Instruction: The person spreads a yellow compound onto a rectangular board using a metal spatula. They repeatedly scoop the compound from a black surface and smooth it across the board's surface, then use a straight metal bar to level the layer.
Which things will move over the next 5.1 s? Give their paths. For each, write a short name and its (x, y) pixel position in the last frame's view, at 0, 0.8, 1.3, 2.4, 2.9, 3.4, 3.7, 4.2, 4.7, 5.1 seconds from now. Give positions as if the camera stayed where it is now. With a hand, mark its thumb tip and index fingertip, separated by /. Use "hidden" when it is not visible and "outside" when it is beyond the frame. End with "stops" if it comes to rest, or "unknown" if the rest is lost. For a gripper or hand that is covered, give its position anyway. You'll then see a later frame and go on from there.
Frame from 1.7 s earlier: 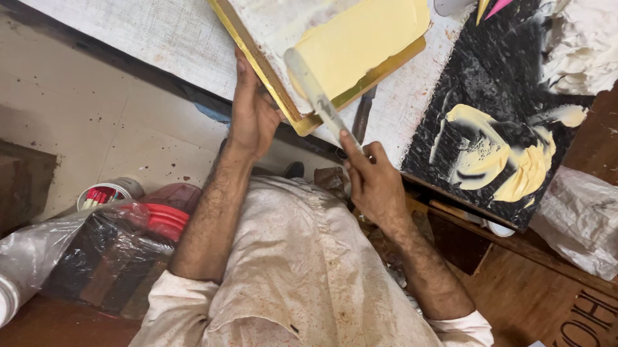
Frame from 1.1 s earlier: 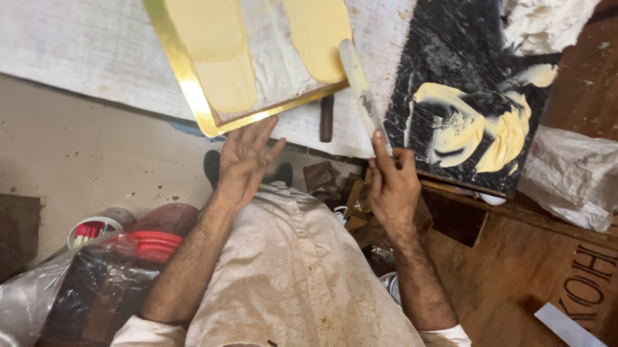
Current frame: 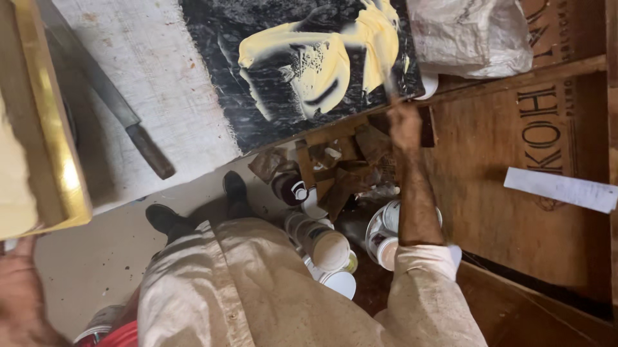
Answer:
yellow frosted cake on gold board: hidden outside outside (2, 113) outside outside outside outside outside outside
metal spatula with blue handle: (391, 89) (317, 106) (376, 101) (321, 127) (359, 109) (250, 115) (18, 109) outside (103, 126) (120, 171)
right hand: (387, 111)/(390, 97) (335, 114)/(344, 121) (375, 123)/(383, 104) (324, 147)/(321, 135) (375, 136)/(373, 118) (269, 154)/(266, 120) (128, 140)/(87, 112) (106, 188)/(59, 174) (190, 170)/(161, 158) (197, 191)/(163, 178)

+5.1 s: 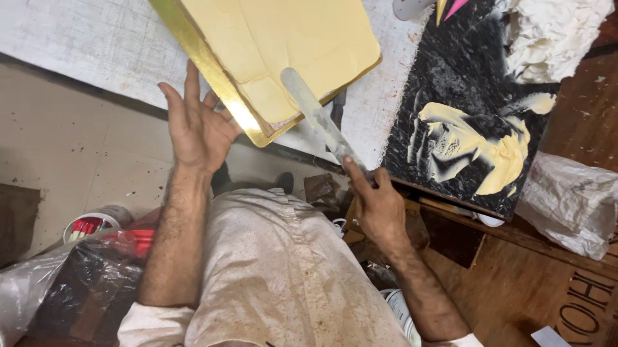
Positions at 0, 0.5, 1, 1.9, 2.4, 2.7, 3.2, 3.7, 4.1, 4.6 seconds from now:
metal spatula with blue handle: (328, 133) (316, 125) (396, 87) (405, 90) (318, 108) (342, 115) (381, 83) (321, 77) (316, 99) (392, 98)
left hand: (157, 89)/(194, 62) (193, 87)/(205, 66) (166, 123)/(219, 100) (199, 127)/(250, 117) (180, 99)/(241, 93) (210, 118)/(255, 110) (154, 103)/(223, 91) (166, 101)/(233, 92) (176, 102)/(238, 91) (172, 115)/(233, 102)
right hand: (361, 181)/(354, 157) (354, 187)/(345, 161) (398, 141)/(404, 119) (396, 149)/(400, 125) (350, 168)/(345, 142) (369, 157)/(365, 137) (385, 133)/(390, 110) (348, 142)/(346, 116) (348, 163)/(343, 137) (389, 152)/(396, 129)

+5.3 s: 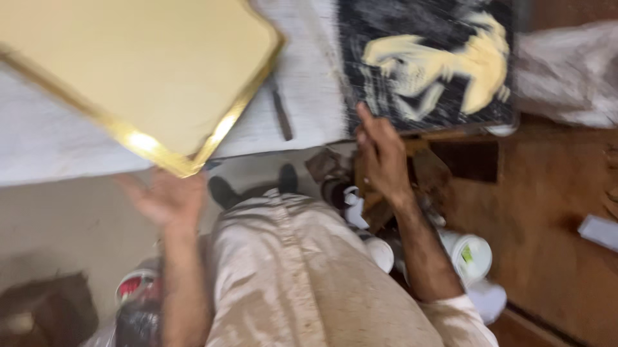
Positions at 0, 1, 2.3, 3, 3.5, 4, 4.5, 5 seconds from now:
yellow frosted cake on gold board: (145, 60) (169, 64) (152, 58) (164, 73) (167, 79) (171, 74) (211, 97) (192, 115)
metal spatula with blue handle: (342, 79) (420, 116) (404, 101) (415, 121) (432, 103) (396, 130) (449, 123) (414, 157)
left hand: (107, 177)/(156, 131) (187, 146)/(186, 145) (265, 165)/(231, 144) (262, 168)/(226, 144) (269, 165)/(232, 137) (264, 166)/(229, 148) (251, 161)/(224, 139) (208, 153)/(202, 150)
right hand: (366, 143)/(363, 117) (431, 152)/(435, 135) (403, 140)/(411, 113) (414, 147)/(426, 129) (412, 143)/(428, 121) (392, 151)/(392, 140) (453, 161)/(451, 149) (427, 180)/(421, 163)

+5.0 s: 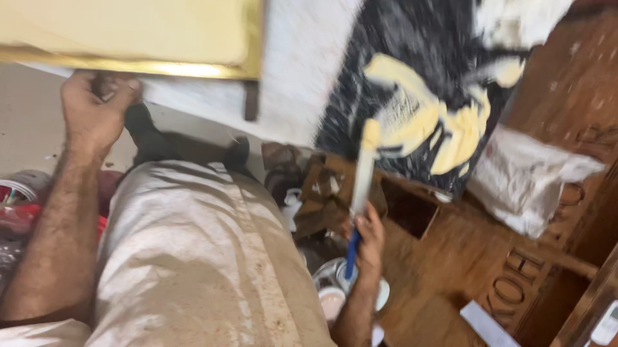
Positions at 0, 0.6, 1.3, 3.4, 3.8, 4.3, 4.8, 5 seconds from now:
yellow frosted cake on gold board: (130, 29) outside outside hidden (182, 11) outside outside outside
metal spatula with blue handle: (360, 193) outside outside (373, 183) (378, 112) outside outside (192, 31)
dark round cake turntable: hidden hidden (199, 6) hidden hidden (219, 17) (225, 17) (219, 20)
left hand: (131, 82)/(128, 76) outside outside unknown
right hand: (360, 220)/(364, 201) outside outside (378, 187)/(379, 173) (390, 152)/(387, 110) outside outside (197, 34)/(202, 31)

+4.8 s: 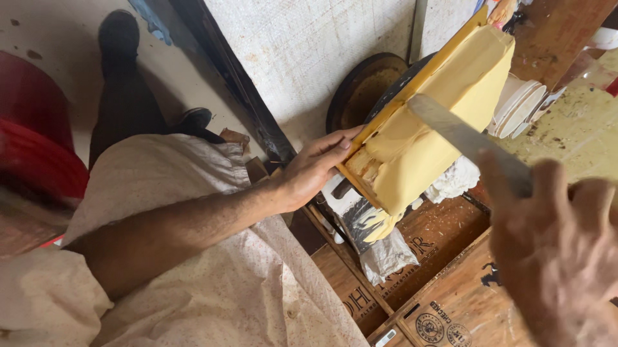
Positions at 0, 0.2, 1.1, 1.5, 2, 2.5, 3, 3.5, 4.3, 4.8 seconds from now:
yellow frosted cake on gold board: (435, 118) (428, 115) (415, 149) (428, 155) (403, 142) (402, 118) (401, 133) (404, 136) (378, 142) (373, 109)
metal spatula with blue handle: (483, 149) (436, 184) (425, 215) (425, 253) (409, 253) (379, 235) (360, 227) (349, 253) (436, 209) (411, 153)
dark round cake turntable: (375, 94) (373, 96) (368, 102) (371, 78) (378, 104) (385, 127) (391, 148) (365, 128) (321, 93) (336, 77)
left hand: (344, 144)/(365, 132) (340, 132)/(366, 128) (339, 117)/(370, 115) (349, 88)/(382, 93) (317, 118)/(326, 75) (360, 154)/(350, 105) (364, 169)/(358, 135) (386, 163)/(376, 105) (316, 82)/(358, 70) (318, 38)/(369, 50)
right hand: (502, 187)/(494, 160) (478, 232)/(449, 197) (458, 247)/(436, 216) (441, 273)/(419, 241) (397, 287)/(408, 273) (367, 241)/(374, 235) (352, 238)/(360, 232) (349, 257)/(353, 249) (453, 249)/(455, 214) (426, 186)/(409, 156)

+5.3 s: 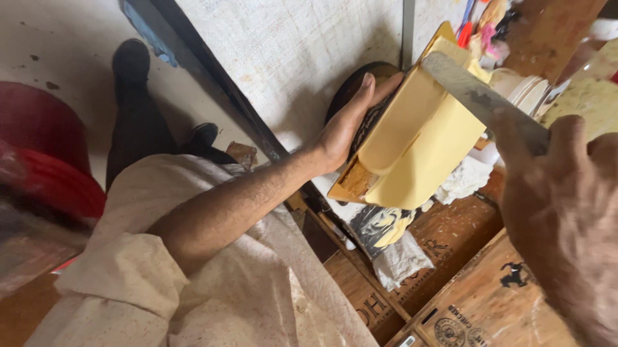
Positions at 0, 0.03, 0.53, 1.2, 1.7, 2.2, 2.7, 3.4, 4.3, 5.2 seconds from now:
yellow frosted cake on gold board: (415, 130) (415, 130) (433, 135) (416, 141) (341, 93) (344, 80) (360, 113) (394, 180) (395, 160) (395, 156)
metal spatula with blue handle: (497, 111) (491, 120) (411, 259) (402, 256) (417, 246) (380, 246) (371, 256) (446, 264) (409, 221) (412, 248)
dark round cake turntable: (367, 96) (365, 97) (364, 98) hidden hidden hidden hidden (338, 128) (359, 119) (326, 115)
left hand: (367, 81)/(402, 77) (366, 82)/(401, 77) (355, 81)/(384, 72) (349, 169)/(371, 151) (276, 140)/(255, 126) (267, 128)/(256, 111) unknown
right hand: (517, 152)/(518, 140) (512, 161)/(510, 143) (444, 310)/(433, 268) (386, 266)/(392, 262) (406, 251)/(413, 248) (373, 253)/(387, 245) (370, 263)/(376, 253) (473, 309)/(468, 281) (436, 255)/(416, 221) (435, 274)/(403, 243)

